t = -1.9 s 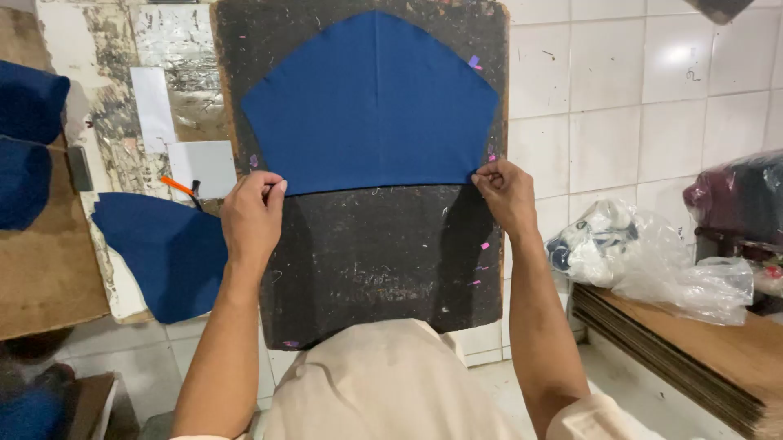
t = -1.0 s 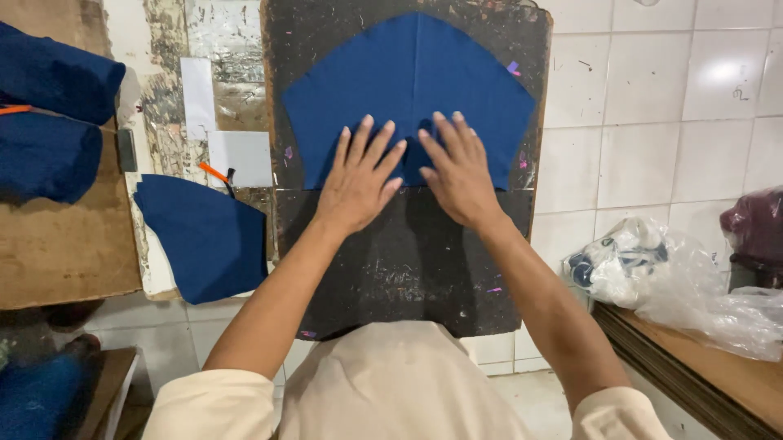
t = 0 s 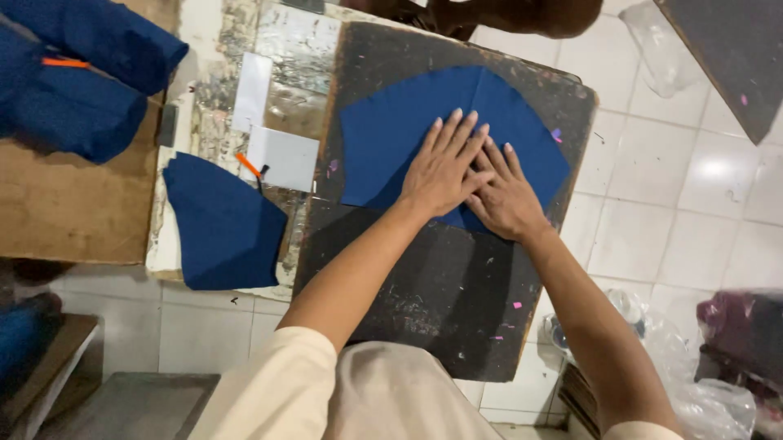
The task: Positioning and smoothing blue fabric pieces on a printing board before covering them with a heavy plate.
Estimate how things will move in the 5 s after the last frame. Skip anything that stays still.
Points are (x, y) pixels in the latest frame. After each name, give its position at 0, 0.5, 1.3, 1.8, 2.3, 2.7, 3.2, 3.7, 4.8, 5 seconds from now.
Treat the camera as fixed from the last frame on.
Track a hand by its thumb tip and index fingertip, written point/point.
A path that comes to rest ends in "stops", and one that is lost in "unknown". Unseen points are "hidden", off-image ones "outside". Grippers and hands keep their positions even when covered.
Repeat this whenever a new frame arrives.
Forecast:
blue fabric sleeve piece: (224, 224) (224, 224) (224, 224) (224, 224) (224, 224) (224, 224) (224, 224) (217, 222) (377, 398) (394, 437)
left hand: (493, 175)/(486, 126) (391, 152)/(356, 106) (333, 230)/(311, 193) (254, 372)/(248, 368) (293, 356)/(290, 345) (240, 300)/(240, 299) (252, 285)/(249, 271) (251, 281)/(252, 272) outside/(324, 421) outside
right hand: (461, 197)/(456, 160) (429, 99)/(433, 52) (571, 286)/(579, 275) (475, 361)/(480, 352) (494, 343)/(495, 332) (420, 366)/(425, 359) (400, 366)/(411, 360) (395, 365)/(408, 359) (539, 355)/(547, 328) (513, 352)/(529, 316)

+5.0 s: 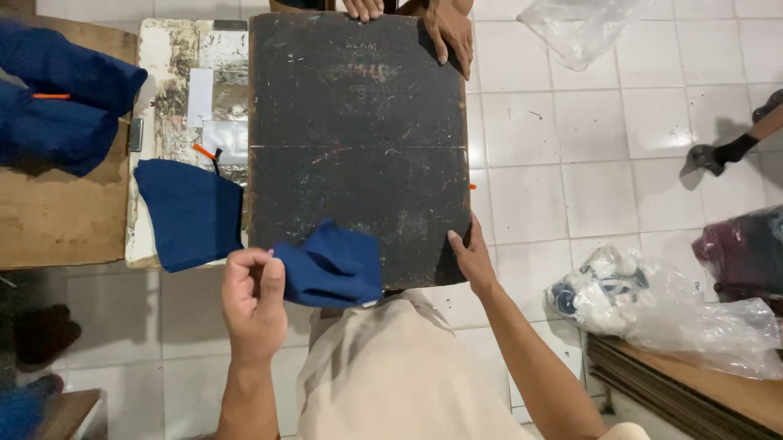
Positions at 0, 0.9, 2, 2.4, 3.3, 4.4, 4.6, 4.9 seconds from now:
blue fabric sleeve piece: (330, 268) (357, 322) (382, 194) (352, 56) (359, 73) (356, 67) (356, 72) (355, 77)
left hand: (272, 265)/(273, 266) (328, 313)/(322, 307) (286, 216)/(289, 208) (238, 24)/(251, 16) (277, 82)/(254, 68) (280, 118)/(280, 111) (278, 124)/(279, 120) (276, 129)/(278, 126)
right hand: (452, 230)/(465, 206) (452, 238)/(468, 200) (488, 166)/(498, 166) (478, 59)/(471, 66) (439, 79)/(461, 68) (438, 119)/(448, 120) (438, 127)/(446, 125) (439, 133)/(444, 133)

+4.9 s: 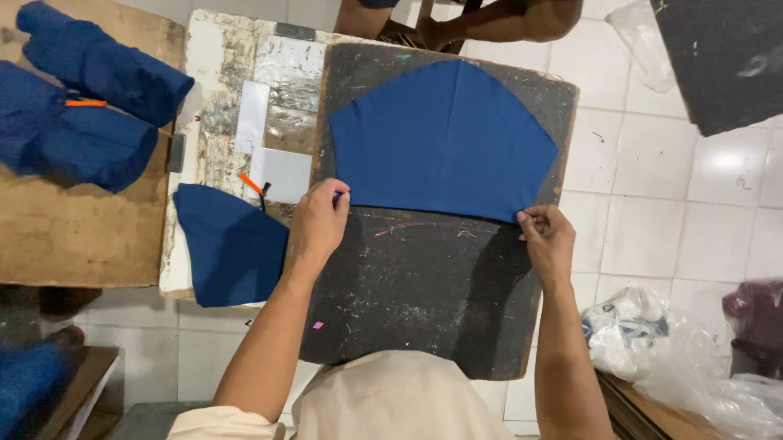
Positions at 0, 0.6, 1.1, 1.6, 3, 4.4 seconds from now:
blue fabric sleeve piece: (444, 144) (442, 144) (439, 149) (444, 150) (443, 156) (444, 160)
left hand: (344, 195)/(347, 190) (345, 201)/(349, 195) (346, 207)/(350, 201) (346, 206)/(349, 201) (418, 265)/(413, 219) (403, 147)/(375, 104)
right hand: (522, 214)/(527, 213) (523, 223)/(528, 221) (522, 232)/(526, 229) (523, 230)/(528, 228) (442, 253)/(424, 217) (431, 103)/(451, 62)

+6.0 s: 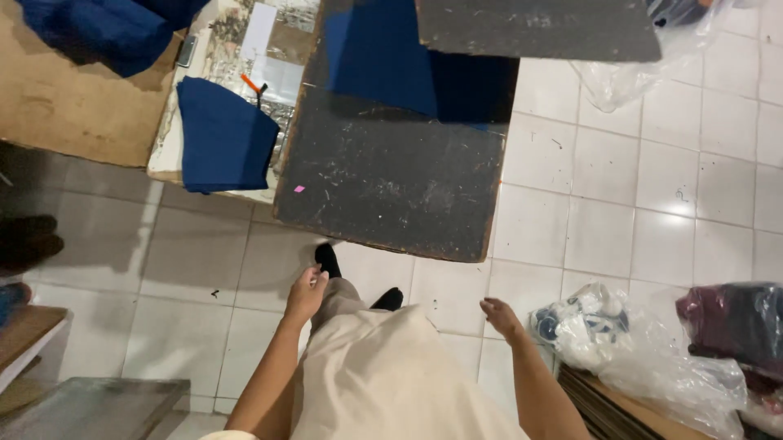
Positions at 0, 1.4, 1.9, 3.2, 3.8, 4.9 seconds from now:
blue fabric sleeve piece: (225, 137) (222, 136) (218, 138) (377, 223) (451, 152) (422, 33)
left hand: (325, 274)/(320, 270) (253, 195)/(253, 186) (171, 112)/(172, 119) (371, 216)/(365, 197) (321, 174)/(325, 173) (345, 57)/(345, 43)
right hand: (480, 301)/(480, 300) (411, 307)/(416, 313) (503, 228)/(516, 232) (388, 218)/(390, 212) (576, 152)/(585, 154) (485, 94)/(493, 92)

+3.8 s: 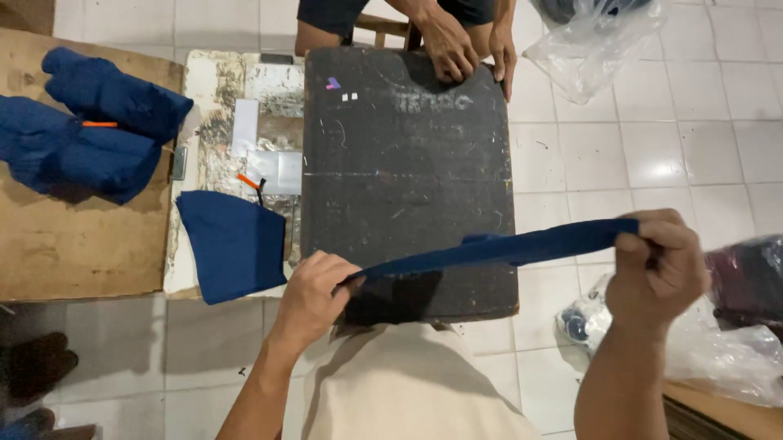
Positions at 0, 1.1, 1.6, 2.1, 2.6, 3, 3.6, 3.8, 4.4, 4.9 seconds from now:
blue fabric sleeve piece: (495, 251) (410, 97) (408, 115) (408, 107) (408, 107) (409, 110) (408, 113) (408, 115) (408, 113) (407, 107)
left hand: (353, 275)/(357, 273) (340, 133)/(336, 119) (328, 101)/(317, 91) (324, 118)/(315, 108) (330, 149)/(332, 145) (330, 151)/(331, 148) (329, 156)/(329, 154) (330, 158)/(329, 156) (331, 157)/(325, 156) (391, 177)/(394, 146)
right hand: (623, 229)/(630, 225) (484, 137)/(491, 132) (483, 103)/(492, 90) (488, 150)/(498, 153) (484, 156)/(491, 153) (485, 168)/(488, 164) (484, 172)/(487, 170) (485, 172)/(487, 170) (485, 176)/(489, 177) (410, 158)/(389, 136)

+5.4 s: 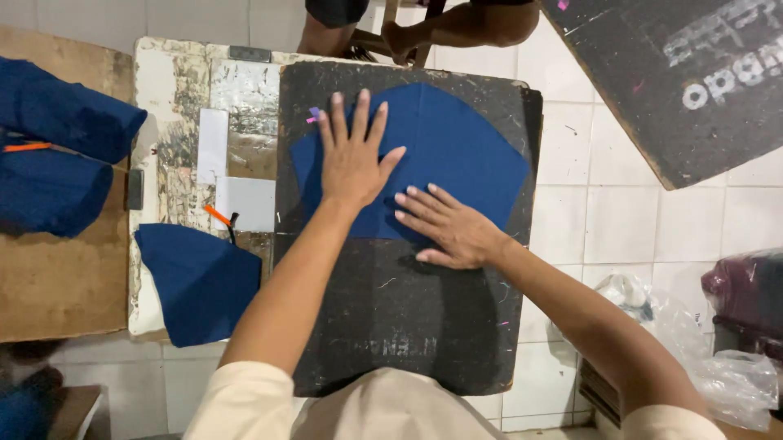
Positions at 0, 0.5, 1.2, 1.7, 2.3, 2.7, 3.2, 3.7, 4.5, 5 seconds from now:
blue fabric sleeve piece: (198, 281) (198, 281) (198, 281) (198, 281) (198, 281) (198, 281) (198, 281) (194, 280) (191, 278) (279, 338)
left hand: (409, 154)/(393, 108) (358, 163)/(315, 129) (339, 315)/(325, 276) (277, 410)/(268, 407) (293, 412)/(291, 403) (244, 330)/(244, 325) (242, 324)/(239, 314) (240, 326)/(235, 321) (116, 266)/(123, 268) (193, 419)/(201, 410)
right hand: (415, 255)/(394, 212) (423, 151)/(440, 111) (374, 298)/(378, 254) (396, 399)/(388, 369) (475, 383)/(480, 372) (425, 376)/(433, 362) (405, 391)/(415, 382) (398, 375)/(408, 364) (509, 359)/(508, 356) (496, 318)/(527, 292)

